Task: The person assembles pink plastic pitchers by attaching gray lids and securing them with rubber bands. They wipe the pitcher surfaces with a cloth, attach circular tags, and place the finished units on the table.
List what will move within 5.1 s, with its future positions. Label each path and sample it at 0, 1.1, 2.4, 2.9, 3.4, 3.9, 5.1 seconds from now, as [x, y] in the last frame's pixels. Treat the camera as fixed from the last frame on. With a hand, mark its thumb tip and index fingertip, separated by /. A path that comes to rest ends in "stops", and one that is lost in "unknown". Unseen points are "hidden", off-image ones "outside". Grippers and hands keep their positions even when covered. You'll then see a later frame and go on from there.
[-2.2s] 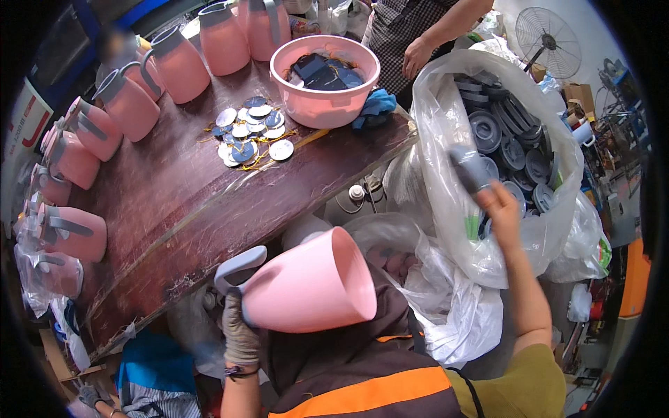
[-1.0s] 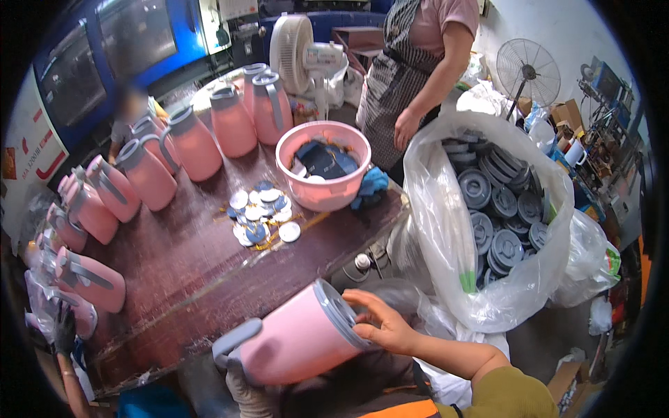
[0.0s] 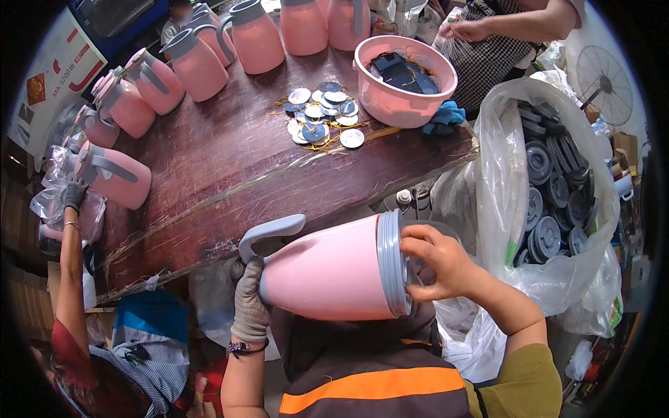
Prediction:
pink pitcher with gray handle: [324, 270] [312, 274] [313, 294] [341, 287] [349, 290] [336, 300] [323, 314]
gray round base cap: [394, 263] [376, 267] hidden hidden hidden hidden hidden
pink lid with gray lever: hidden hidden hidden hidden [421, 240] [362, 264] [353, 313]
left hand: [255, 262]/[269, 257] [235, 270]/[253, 252] [270, 297]/[261, 278] [310, 283]/[304, 268] [325, 301]/[322, 276] [316, 311]/[312, 290] [304, 304]/[306, 291]
right hand: [410, 287]/[396, 249] [386, 292]/[369, 246] [417, 256]/[417, 259] [417, 308]/[417, 304] [425, 261]/[443, 206] [370, 290]/[380, 245] [359, 340]/[330, 314]

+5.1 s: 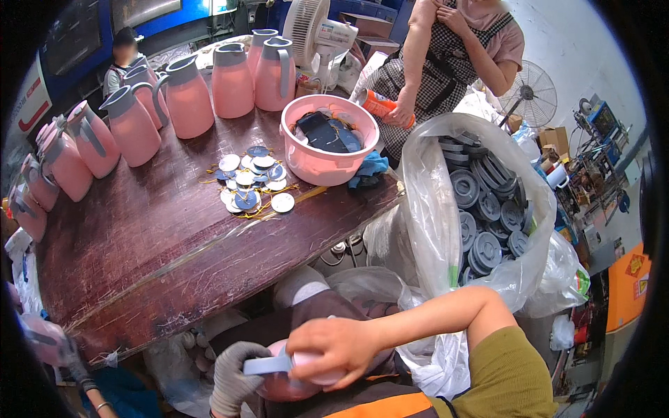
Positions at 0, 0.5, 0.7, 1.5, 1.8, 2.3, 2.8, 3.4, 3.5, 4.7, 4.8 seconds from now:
pink pitcher with gray handle: [287, 372] [280, 354] [285, 356] [283, 358] [267, 353] [259, 344] [262, 345] [263, 344] [261, 344] [253, 349] [253, 349]
pink lid with gray lever: [317, 366] [302, 315] [300, 317] [283, 317] [230, 307] [224, 299] [234, 295] [232, 293] [231, 294] [223, 301] [223, 301]
round tag with yellow band: [282, 203] [282, 203] [282, 203] [282, 203] [278, 204] [277, 272] [295, 353] [281, 343] [280, 342] [270, 344] [258, 349]
left hand: [267, 366]/[265, 355] [316, 391]/[298, 364] [283, 359]/[274, 348] [289, 381]/[294, 372] [263, 356]/[268, 348] [237, 353]/[250, 333] [273, 355]/[274, 338] [266, 359]/[253, 337] [265, 358]/[250, 337] [249, 366]/[241, 355] [251, 365]/[243, 354]
right hand: [330, 388]/[295, 371] [296, 328]/[285, 296] [299, 341]/[288, 296] [294, 302]/[268, 276] [277, 216]/[281, 204] [290, 278]/[290, 274] [283, 316]/[274, 317] [291, 342]/[285, 340] [289, 344]/[283, 343] [287, 360]/[247, 337] [293, 364]/[248, 348]

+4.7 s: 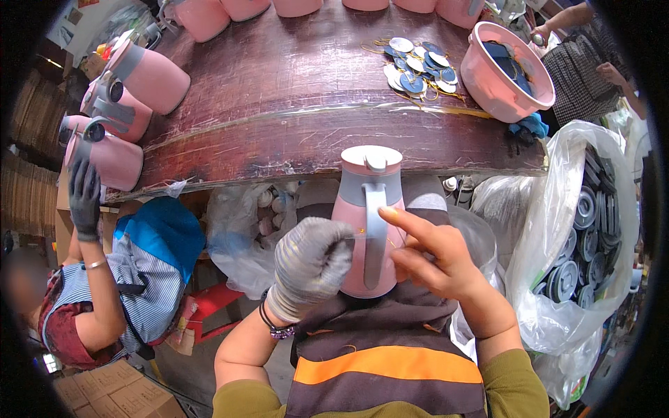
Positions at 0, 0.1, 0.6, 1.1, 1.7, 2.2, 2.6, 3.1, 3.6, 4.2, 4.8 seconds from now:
pink pitcher with gray handle: [369, 228] [369, 228] [368, 227] [230, 152] [169, 69] [176, 58] stops
pink lid with gray lever: [371, 158] [371, 158] [378, 163] [177, 71] [130, 58] stops
round tag with yellow band: [391, 232] [375, 231] [410, 222] [180, 66] hidden hidden hidden hidden hidden hidden hidden
pink pitcher with gray handle: [298, 7] [298, 7] [298, 7] [298, 7] [298, 7] [298, 7] outside [301, 61] [365, 157] [389, 206] [394, 208]
gray round base cap: hidden hidden hidden hidden hidden hidden hidden hidden [571, 256] [488, 220] [490, 214]
left hand: [347, 246]/[349, 229] [351, 246]/[353, 229] [388, 278]/[392, 263] [245, 182]/[251, 162] [177, 90]/[183, 98] outside outside [184, 40]/[189, 35] [232, 115]/[261, 103] [309, 186]/[330, 180] [310, 197]/[330, 190]
right hand: [396, 259]/[378, 210] [399, 266]/[375, 222] [407, 215]/[422, 200] [416, 184]/[408, 191] [414, 205]/[407, 209] [409, 200]/[401, 210] [397, 199]/[392, 206] [561, 217]/[561, 213] [567, 248]/[569, 257] [475, 274]/[484, 243] [484, 269]/[489, 241]

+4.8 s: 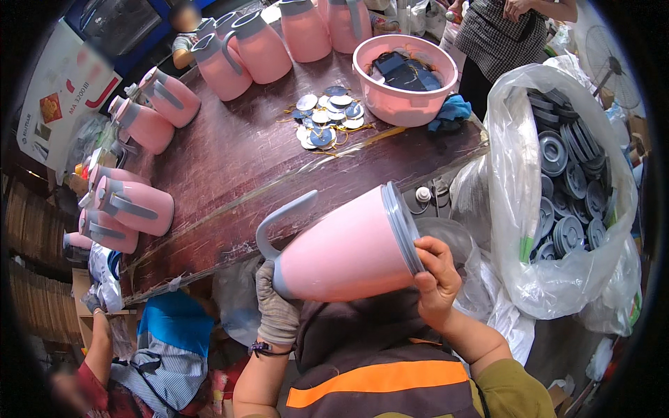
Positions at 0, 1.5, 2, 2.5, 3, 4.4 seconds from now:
pink pitcher with gray handle: [340, 251] [352, 290] [358, 293] [366, 295] [333, 320] [345, 283]
pink lid with gray lever: hidden hidden hidden [417, 258] [364, 305] [364, 233]
left hand: [263, 267]/[282, 255] [320, 287]/[323, 269] [332, 296]/[335, 274] [356, 307]/[354, 281] [327, 297]/[326, 280] [401, 302]/[395, 289]
right hand: [414, 280]/[413, 253] [433, 298]/[444, 287] [429, 300]/[437, 289] [415, 279]/[418, 237] [378, 331]/[359, 306] [371, 261]/[375, 227]

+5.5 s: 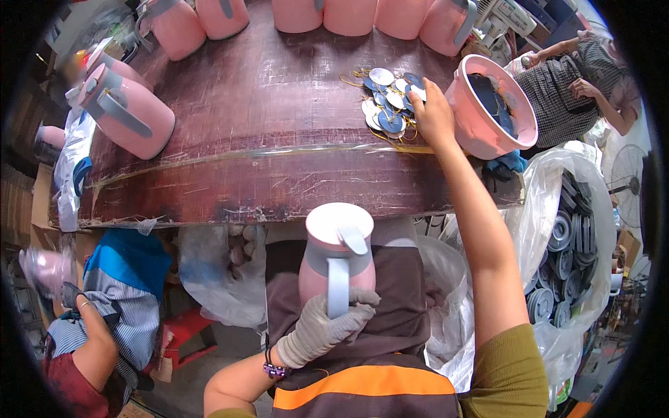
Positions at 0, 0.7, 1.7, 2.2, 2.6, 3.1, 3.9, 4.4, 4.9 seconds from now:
pink pitcher with gray handle: [337, 270] [332, 274] [344, 286] [349, 286] [345, 295] [345, 295] [333, 327] [318, 260] [345, 257]
pink lid with gray lever: [339, 225] [325, 213] [361, 230] [371, 232] [365, 249] [365, 249] [316, 296] [258, 219] [292, 222]
round tag with yellow band: [416, 94] [402, 206] [383, 297] [380, 306] [373, 285] [301, 242] [292, 205] [254, 285] hidden
left hand: [368, 311]/[375, 303] [316, 276]/[325, 262] [349, 302]/[355, 282] [336, 290]/[349, 282] [327, 311]/[341, 275] [296, 238]/[285, 218] [278, 203]/[282, 191] [223, 269]/[201, 251] [285, 295]/[273, 282]
right hand: [414, 93]/[417, 86] [398, 207]/[397, 199] [386, 305]/[377, 304] [383, 314]/[376, 314] [374, 289]/[364, 287] [350, 308]/[371, 267] [356, 321]/[349, 331] [341, 341]/[322, 301] [330, 323]/[334, 304]

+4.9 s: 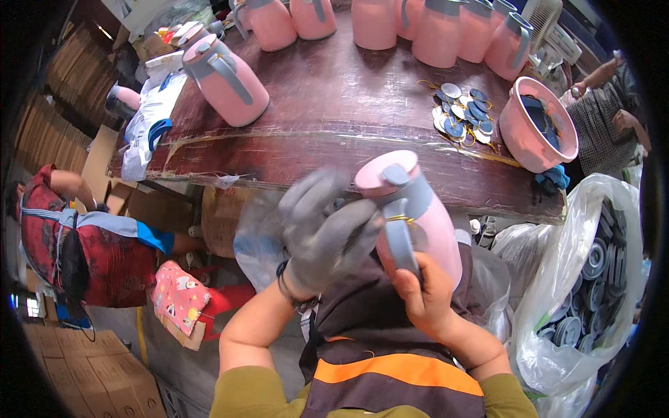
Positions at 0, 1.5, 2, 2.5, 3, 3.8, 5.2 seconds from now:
pink pitcher with gray handle: [413, 225] [225, 77] stops
pink lid with gray lever: [386, 172] [197, 44] stops
pink pitcher with gray handle: [437, 34] [437, 34] [389, 76] [424, 226] [420, 249] [413, 259] [411, 288]
gray round base cap: hidden hidden hidden hidden [558, 306] [558, 305] [452, 266]
left hand: [372, 224]/[367, 209] [268, 138]/[260, 132] [321, 130]/[339, 122] [388, 220]/[383, 225] [399, 253]/[391, 254] [396, 264]/[388, 265] [383, 307]/[385, 298]
right hand: [393, 275]/[400, 259] [448, 21]/outside [436, 134]/[435, 126] [547, 312]/[552, 312] [544, 311]/[550, 310] [551, 302]/[553, 303] [453, 294]/[446, 277]

